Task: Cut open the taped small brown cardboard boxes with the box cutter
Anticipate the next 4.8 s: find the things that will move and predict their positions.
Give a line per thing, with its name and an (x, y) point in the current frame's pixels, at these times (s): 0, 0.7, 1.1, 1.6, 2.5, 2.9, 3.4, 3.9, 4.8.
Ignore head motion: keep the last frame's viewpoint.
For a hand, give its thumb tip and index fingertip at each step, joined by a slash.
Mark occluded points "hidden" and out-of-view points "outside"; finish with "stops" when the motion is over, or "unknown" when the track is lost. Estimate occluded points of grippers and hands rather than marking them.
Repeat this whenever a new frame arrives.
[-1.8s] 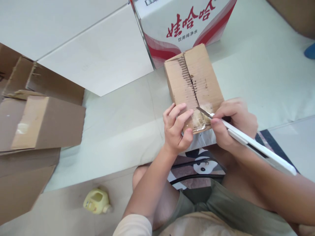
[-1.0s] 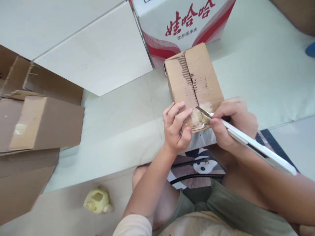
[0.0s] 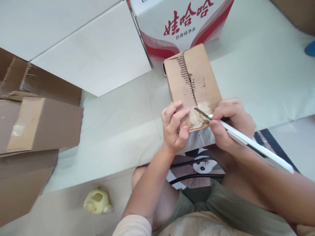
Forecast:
small brown cardboard box: (192, 87) (187, 88) (171, 89) (170, 91) (175, 90) (172, 85) (179, 94) (179, 95) (175, 94)
white box cutter: (245, 141) (245, 120) (217, 110) (218, 115) (218, 115) (224, 117) (217, 141) (219, 138) (212, 139)
left hand: (185, 128)/(190, 111) (174, 125)/(179, 109) (148, 117)/(151, 110) (145, 113)/(151, 109) (152, 108)/(146, 105) (151, 107)/(152, 105) (154, 108)/(154, 101) (163, 129)/(168, 106) (162, 121)/(164, 106)
right hand: (208, 121)/(210, 125) (226, 102)/(228, 99) (198, 106)/(205, 98) (195, 111)/(208, 102) (197, 107)/(207, 100) (202, 111)/(212, 101) (195, 131)/(200, 129) (194, 129)/(200, 125) (189, 130)/(195, 128)

